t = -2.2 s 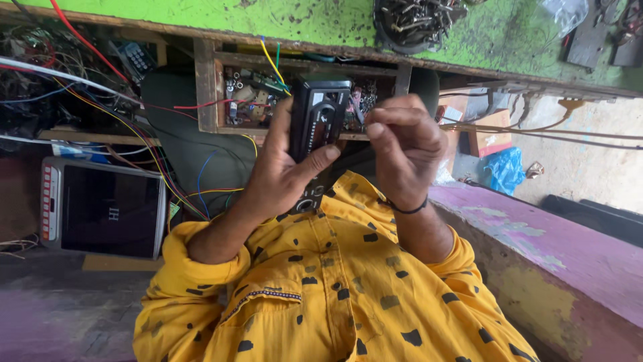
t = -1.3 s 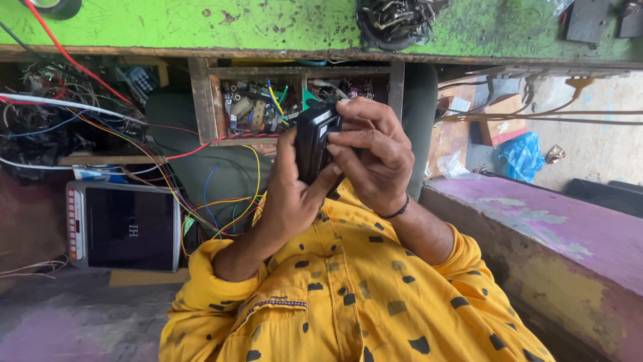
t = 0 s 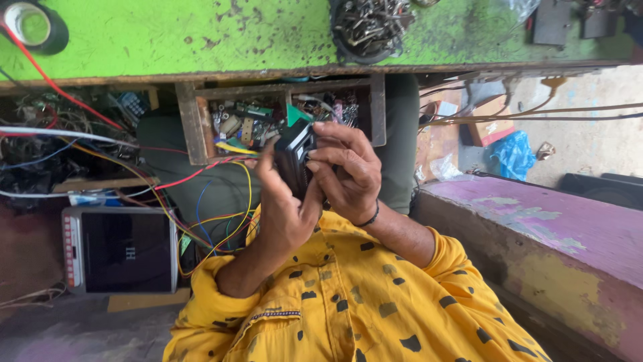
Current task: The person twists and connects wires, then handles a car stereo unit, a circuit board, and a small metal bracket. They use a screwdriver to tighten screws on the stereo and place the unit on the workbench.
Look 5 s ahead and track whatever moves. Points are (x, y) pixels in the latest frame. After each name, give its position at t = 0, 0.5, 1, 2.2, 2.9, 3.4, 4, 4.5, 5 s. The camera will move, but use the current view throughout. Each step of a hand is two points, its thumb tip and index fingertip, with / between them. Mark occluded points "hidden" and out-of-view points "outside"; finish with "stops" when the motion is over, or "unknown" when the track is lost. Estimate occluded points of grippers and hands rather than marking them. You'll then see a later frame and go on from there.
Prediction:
black car stereo unit with wires: (295, 163) (300, 165) (300, 166) (302, 157) (301, 163) (298, 165) (296, 161) (282, 135) (291, 128)
left hand: (318, 177)/(276, 137) (322, 177)/(280, 137) (321, 176)/(281, 135) (320, 171)/(282, 129) (323, 178)/(278, 138) (318, 182)/(277, 143) (319, 178)/(278, 137) (307, 146)/(257, 107) (297, 106)/(261, 61)
right hand: (309, 159)/(315, 152) (314, 164)/(320, 154) (312, 165)/(317, 158) (315, 157)/(320, 151) (322, 161)/(325, 156) (313, 163)/(319, 156) (313, 155)/(318, 154) (296, 131)/(302, 122) (280, 102)/(284, 89)

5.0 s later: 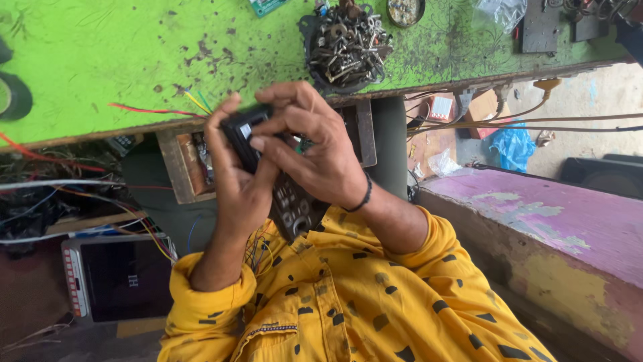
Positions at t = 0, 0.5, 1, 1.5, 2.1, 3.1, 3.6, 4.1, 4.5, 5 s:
black car stereo unit with wires: (273, 171) (295, 214) (281, 200) (177, 60) (178, 58) (184, 66) (188, 68) (189, 68) stops
left hand: (277, 147)/(237, 102) (284, 188)/(283, 152) (271, 172)/(268, 141) (126, 33)/(136, 4) (131, 31)/(150, 7) (134, 41)/(152, 17) (137, 41)/(158, 27) (134, 42)/(155, 25) (138, 38)/(150, 13) (135, 31)/(160, 15)
right hand: (258, 148)/(260, 136) (297, 189)/(292, 175) (318, 161)/(332, 125) (338, 103)/(372, 65) (365, 115)/(394, 45) (361, 91)/(370, 67) (354, 84)/(360, 46) (374, 68)/(369, 57) (338, 66)/(361, 21) (353, 66)/(387, 1)

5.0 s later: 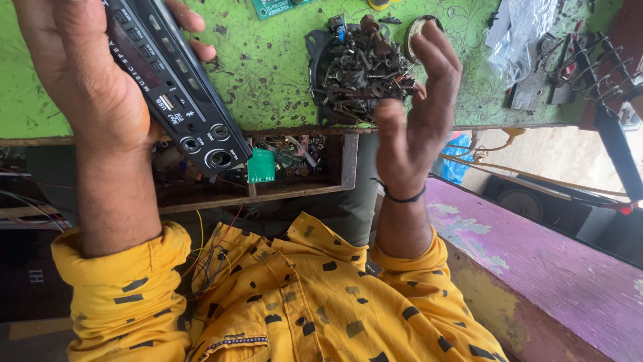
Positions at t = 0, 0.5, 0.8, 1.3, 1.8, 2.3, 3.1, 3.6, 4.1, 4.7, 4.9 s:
round speaker magnet covered with screws: (362, 72) (360, 76) (355, 75) (358, 76) (350, 73) (347, 72) (350, 73) (354, 71) (355, 70) (357, 69) (359, 63)
left hand: (76, 8)/outside (81, 16)/(133, 13) (87, 20)/(142, 23) (82, 22)/(137, 8) (88, 18)/(147, 18) (92, 25)/(147, 12) (93, 27)/(149, 17) (93, 18)/(150, 19) (98, 15)/(152, 15) (91, 21)/(150, 18) (90, 14)/(143, 6)
right hand: (369, 109)/(416, 42) (349, 134)/(387, 26) (337, 100)/(397, 51) (377, 99)/(417, 43) (346, 123)/(372, 28) (342, 115)/(377, 50) (365, 114)/(367, 36) (363, 106)/(353, 55) (350, 95)/(351, 56) (331, 103)/(401, 42) (342, 108)/(381, 27)

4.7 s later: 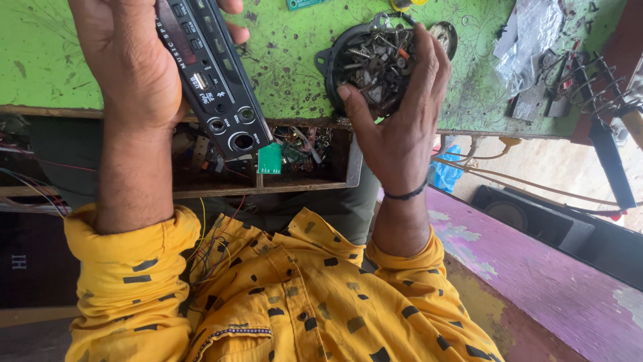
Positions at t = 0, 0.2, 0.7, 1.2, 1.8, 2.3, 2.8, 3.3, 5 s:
black car stereo unit with wires: (204, 55) (204, 55) (205, 56) (205, 57) (210, 55) (209, 61) (209, 68) (200, 78) (207, 50)
round speaker magnet covered with screws: (373, 67) (376, 62) (380, 57) (379, 58) (381, 57) (381, 63) (377, 45) (376, 43) (522, 11)
right hand: (346, 99)/(420, 43) (357, 104)/(403, 27) (357, 94)/(378, 59) (357, 93)/(372, 59) (360, 91)/(391, 46) (339, 180)/(341, 173) (348, 94)/(462, 11) (342, 89)/outside outside

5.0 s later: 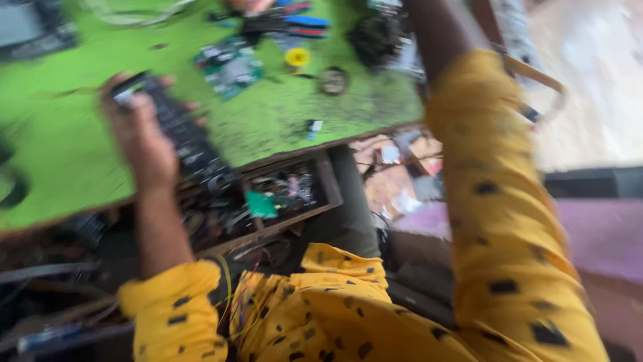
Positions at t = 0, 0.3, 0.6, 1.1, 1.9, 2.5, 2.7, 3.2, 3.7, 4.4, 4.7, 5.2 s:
black car stereo unit with wires: (179, 137) (173, 154) (255, 261) (261, 294) (261, 295) (269, 317) (272, 321) (285, 316) (289, 320) (281, 318) (278, 326) (283, 347)
red-handled screwdriver: hidden outside (323, 171) (334, 230) (341, 201) (335, 175) (303, 196) (316, 211) (311, 226) (293, 245) (296, 246) (317, 255)
left hand: (132, 69)/(116, 49) (135, 100)/(101, 58) (248, 228)/(240, 206) (245, 268)/(242, 249) (253, 265)/(242, 249) (285, 305)/(277, 254) (297, 310)/(290, 263) (316, 312)/(313, 269) (316, 317)/(318, 276) (306, 305)/(313, 268) (307, 309)/(313, 272) (320, 336)/(325, 292)
right hand: (350, 20)/(366, 6) outside (357, 191)/(349, 168) (367, 231)/(367, 203) (376, 183)/(369, 185) (341, 195)/(319, 183) (309, 210)/(297, 184) (326, 197)/(311, 215) (323, 209)/(312, 221) (294, 241)/(296, 241) (297, 233)/(296, 239) (343, 233)/(326, 242)

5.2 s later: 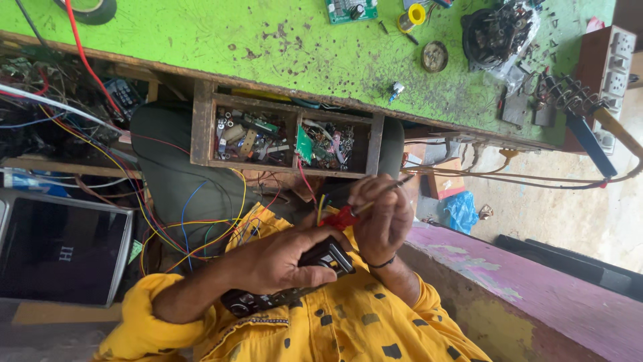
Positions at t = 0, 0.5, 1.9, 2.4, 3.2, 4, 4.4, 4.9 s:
black car stereo unit with wires: (291, 277) (288, 262) (299, 255) (290, 259) (323, 232) (277, 5) (273, 19) (268, 24)
red-handled screwdriver: (357, 209) (352, 198) (355, 201) (355, 203) (369, 180) (371, 112) (334, 98) (328, 96)
left hand: (333, 281)/(346, 247) (330, 257)/(347, 228) (342, 264)/(361, 230) (338, 265)/(357, 230) (363, 242)/(381, 207) (313, 20)/outside (306, 34)/outside (289, 36)/(314, 3)
right hand: (392, 198)/(368, 201) (394, 180)/(367, 172) (386, 214)/(365, 196) (409, 207)/(394, 191) (394, 190)/(384, 174) (372, 145)/(375, 133) (338, 132)/(349, 110) (333, 130)/(342, 105)

